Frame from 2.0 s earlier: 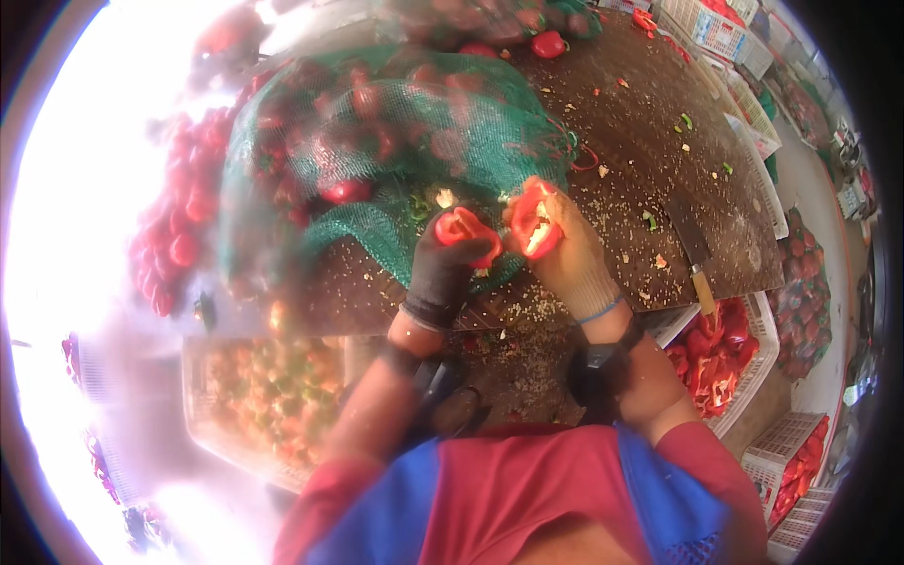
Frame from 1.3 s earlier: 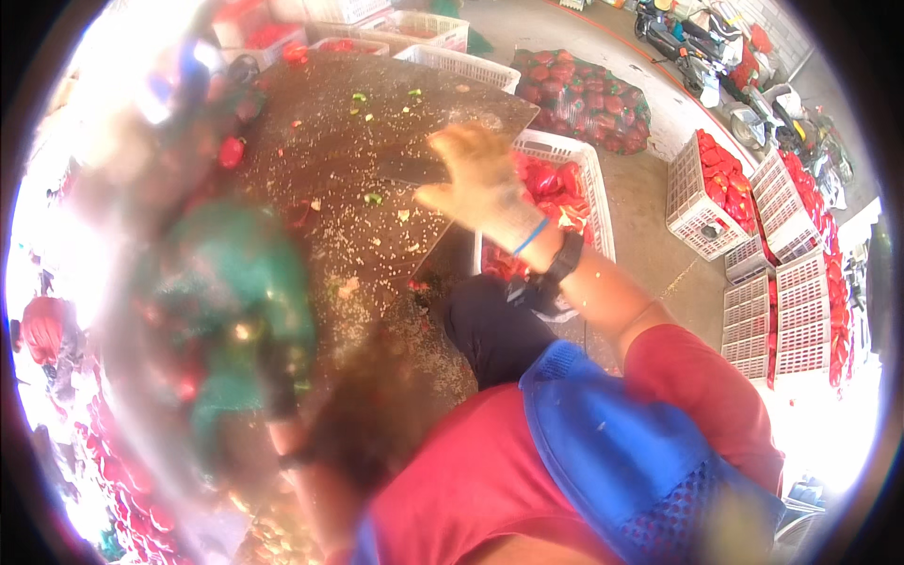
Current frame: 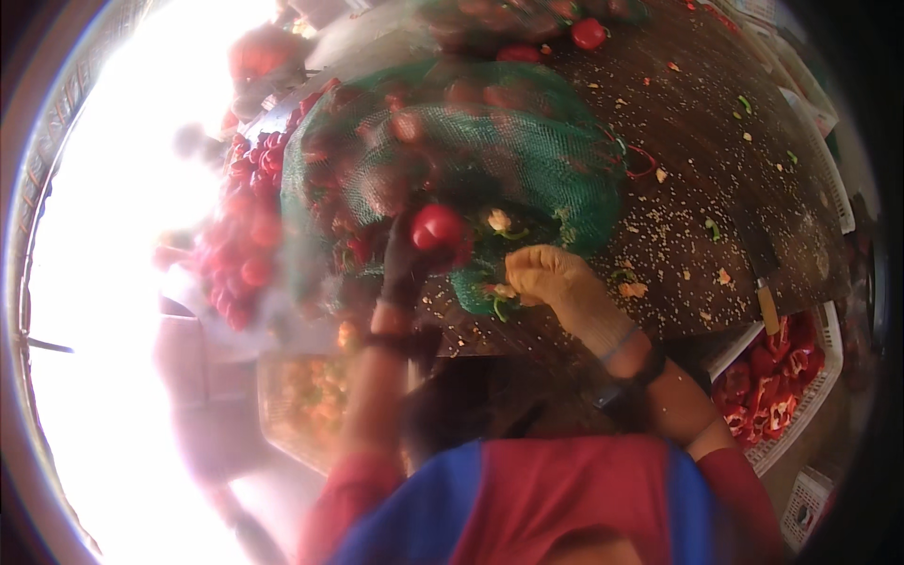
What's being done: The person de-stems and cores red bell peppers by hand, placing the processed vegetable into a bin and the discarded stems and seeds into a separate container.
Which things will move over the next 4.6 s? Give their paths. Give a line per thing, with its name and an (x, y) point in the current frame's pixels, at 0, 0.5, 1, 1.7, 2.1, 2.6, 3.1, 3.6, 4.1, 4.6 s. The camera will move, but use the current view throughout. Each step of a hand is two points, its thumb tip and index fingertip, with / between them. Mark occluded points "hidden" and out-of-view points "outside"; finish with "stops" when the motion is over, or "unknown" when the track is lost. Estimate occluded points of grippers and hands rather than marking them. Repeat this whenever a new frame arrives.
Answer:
red bell pepper: (436, 229) (563, 284) (556, 290) (557, 299) (555, 301) (551, 285) (555, 279) (555, 267) (541, 277) (522, 272)
pepper core with green stem: hidden hidden hidden hidden hidden hidden hidden hidden (610, 232) (636, 261)
left hand: (463, 248)/(431, 204) (583, 331)/(568, 244) (582, 321)/(562, 256) (567, 329)/(547, 267) (557, 331)/(557, 264) (547, 313)/(543, 250) (565, 310)/(550, 243) (574, 294)/(556, 250) (526, 273)/(519, 222) (502, 253)/(520, 242)
right hand: (519, 273)/(510, 265) (566, 346)/(572, 231) (558, 337)/(561, 247) (558, 326)/(552, 276) (562, 322)/(555, 267) (608, 266)/(577, 234) (583, 256)/(576, 224) (566, 274)/(566, 259) (621, 221)/(603, 221) (572, 262)/(563, 253)

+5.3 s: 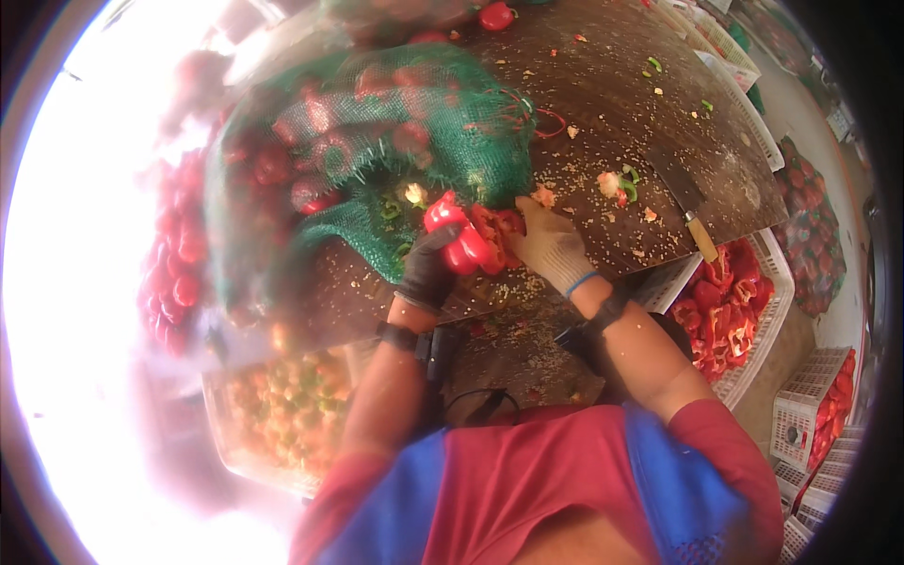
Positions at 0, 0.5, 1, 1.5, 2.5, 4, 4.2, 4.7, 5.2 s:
red bell pepper: (473, 236) (477, 224) (589, 249) hidden hidden hidden hidden hidden hidden
left hand: (450, 224)/(469, 211) (435, 224)/(455, 183) (471, 221)/(484, 196) (476, 270)/(476, 252) (345, 177)/(328, 147) (493, 275)/(463, 224) (492, 273)/(466, 226) (448, 257)/(452, 220) (423, 261)/(465, 203)
right hand: (510, 225)/(516, 195) (514, 201)/(508, 175) (613, 251)/(607, 189) (664, 201)/(679, 170) (429, 258)/(429, 267) (474, 284)/(465, 232) (472, 281)/(464, 233) (494, 231)/(481, 202) (510, 202)/(472, 186)

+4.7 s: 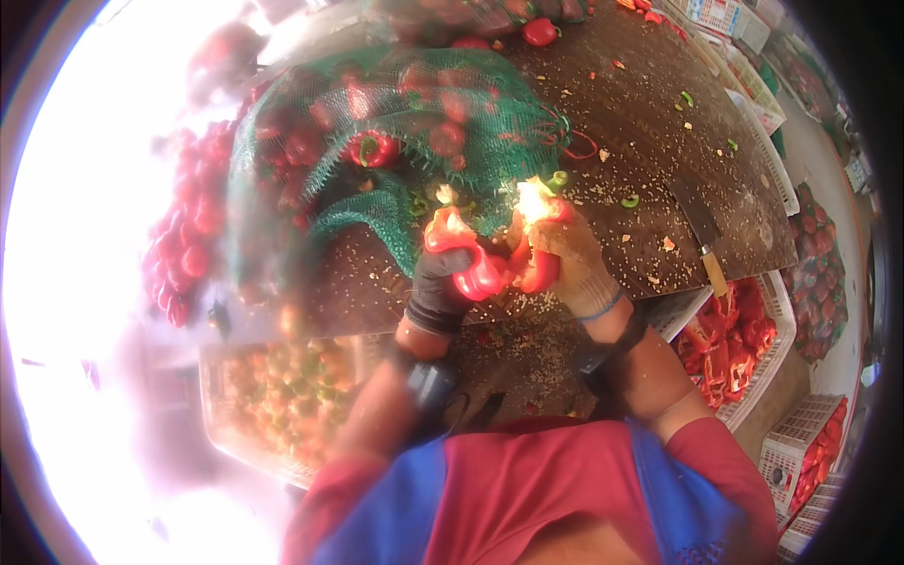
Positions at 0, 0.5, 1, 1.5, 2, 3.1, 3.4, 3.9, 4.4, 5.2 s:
red bell pepper: (500, 254) (510, 255) (507, 253) (499, 246) (512, 264) (498, 268) (488, 246) (472, 242) (479, 226) (502, 239)
left hand: (479, 259)/(485, 225) (456, 260)/(500, 210) (528, 282)/(492, 197) (528, 273)/(488, 208) (531, 278)/(502, 224) (493, 266)/(489, 213) (473, 244)/(484, 196) (408, 233)/(431, 189) (452, 223)/(444, 199) (470, 212)/(467, 209)
right hand: (526, 241)/(515, 211) (545, 215)/(509, 195) (523, 206)/(515, 205) (508, 229)/(507, 214) (532, 197)/(514, 208) (540, 210)/(520, 197) (511, 221)/(496, 209) (508, 213)/(498, 207) (491, 242)/(493, 240) (514, 245)/(528, 242)

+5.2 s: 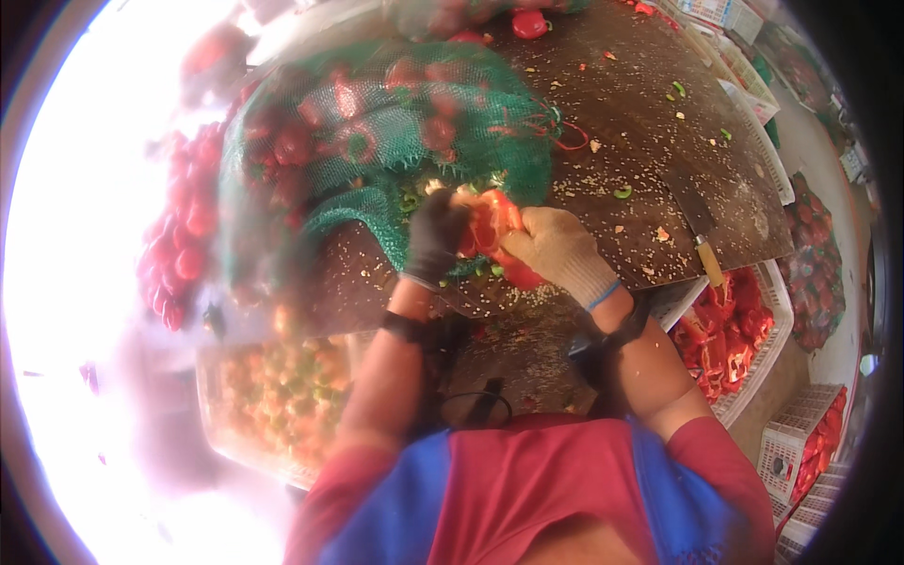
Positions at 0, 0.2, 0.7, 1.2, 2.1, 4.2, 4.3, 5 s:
green mesh sack of peppers: (381, 147) (381, 147) (381, 147) (381, 147) (381, 147) (410, 161) (409, 160) (379, 154)
red bell pepper: (493, 232) (505, 228) (570, 269) (763, 314) hidden hidden hidden hidden
left hand: (461, 205)/(458, 202) (482, 219)/(481, 216) (580, 292)/(562, 279) (365, 291)/(371, 279) (270, 388)/(259, 378) (398, 206)/(383, 165) (396, 209)/(380, 167) (480, 242)/(442, 168)
right hand: (505, 237)/(519, 234) (520, 239)/(535, 238) (581, 326)/(603, 309) (767, 336)/(766, 338) (776, 267)/(785, 250) (470, 287)/(467, 278) (469, 287)/(466, 279) (558, 230)/(564, 149)

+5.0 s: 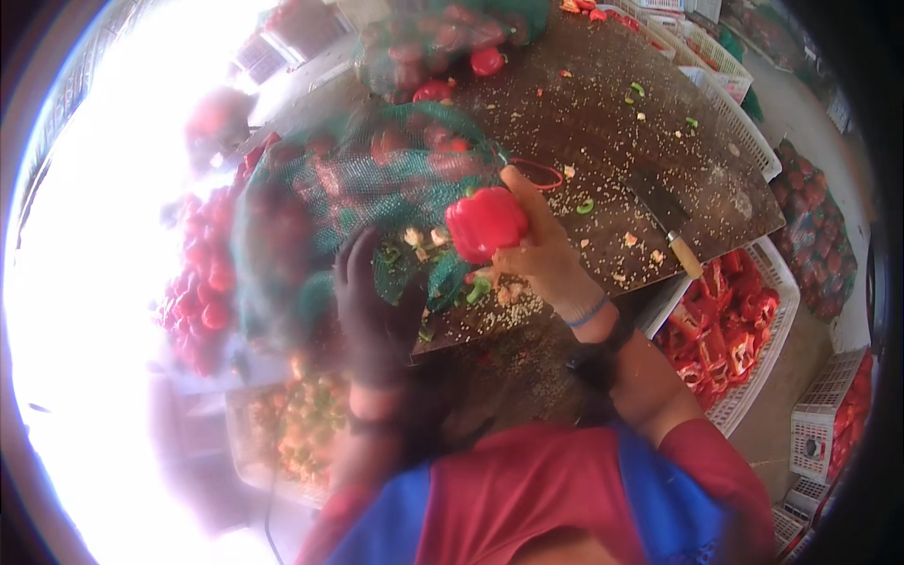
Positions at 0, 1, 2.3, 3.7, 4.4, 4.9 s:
red bell pepper: (486, 223) (452, 278) (458, 288) (455, 277) (461, 266) (450, 268)
left hand: (433, 279)/(390, 224) (483, 301)/(446, 250) (478, 313)/(457, 275) (475, 300)/(449, 258) (480, 293)/(449, 253) (455, 299)/(442, 247)
right hand: (497, 258)/(500, 184) (464, 315)/(450, 247) (454, 309)/(449, 282) (474, 241)/(485, 197) (457, 277)/(466, 233) (507, 204)/(499, 215)

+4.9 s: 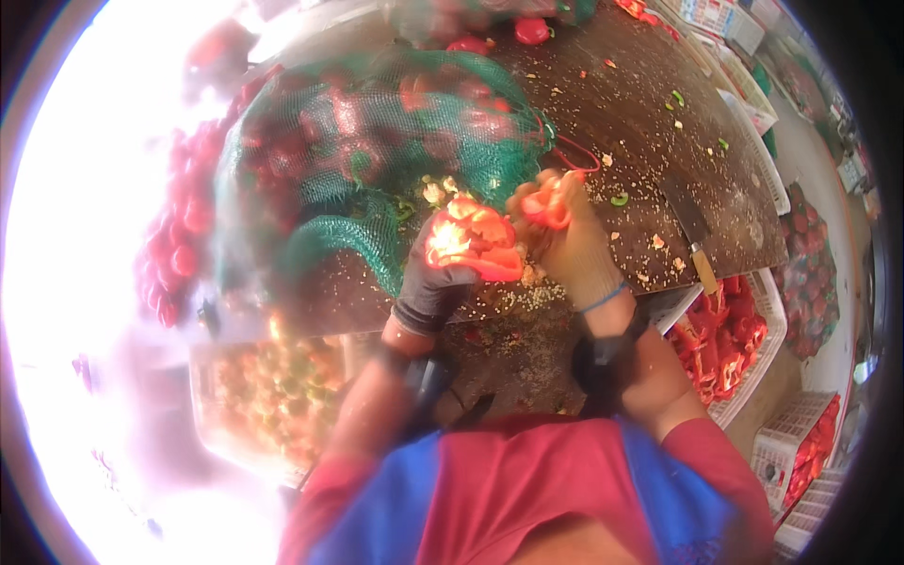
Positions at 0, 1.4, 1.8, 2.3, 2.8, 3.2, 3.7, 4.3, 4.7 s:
green mesh sack of peppers: (379, 155) (379, 155) (379, 155) (379, 155) (363, 153) (362, 173) (349, 159) (319, 173) (291, 179)
red bell pepper: (487, 237) (519, 233) (627, 239) hidden hidden hidden hidden hidden hidden
red bell pepper: hidden hidden hidden hidden hidden hidden hidden (293, 257) (400, 222)
left hand: (495, 275)/(480, 212) (483, 229)/(464, 216) (367, 235)/(366, 215) (247, 395)/(238, 384) (297, 274)/(281, 250) (340, 328)/(346, 325) (345, 335)/(349, 327) (340, 334)/(345, 327) (372, 290)/(324, 240)
right hand: (565, 179)/(550, 189) (514, 221)/(549, 175) (643, 241)/(653, 224) (759, 284)/(755, 272) (461, 251)/(448, 256) (371, 257)/(363, 245) (317, 258)/(313, 249) (298, 256)/(293, 231) (433, 172)/(393, 195)

